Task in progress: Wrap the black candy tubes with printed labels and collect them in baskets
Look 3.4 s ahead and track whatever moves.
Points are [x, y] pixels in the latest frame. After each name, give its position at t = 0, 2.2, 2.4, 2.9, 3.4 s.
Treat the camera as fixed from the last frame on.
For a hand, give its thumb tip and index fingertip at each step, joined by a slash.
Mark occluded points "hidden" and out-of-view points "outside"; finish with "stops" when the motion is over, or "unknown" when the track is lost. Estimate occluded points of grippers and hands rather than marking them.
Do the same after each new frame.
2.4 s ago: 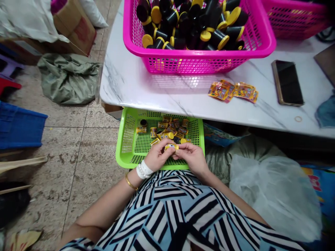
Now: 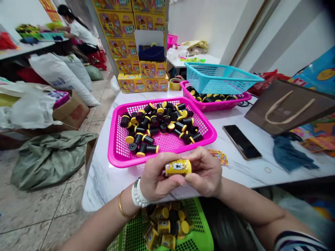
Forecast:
pink basket of black candy tubes: [160, 131] [160, 131] [160, 131] [154, 132] [157, 120]
left hand: [183, 180]/[180, 161] [201, 194]/[192, 187] [197, 187]/[192, 177] [181, 164]/[176, 146] [167, 164]/[169, 150]
right hand: [186, 179]/[187, 165] [211, 210]/[202, 203] [203, 157]/[196, 142] [207, 128]/[210, 121] [198, 133]/[197, 130]

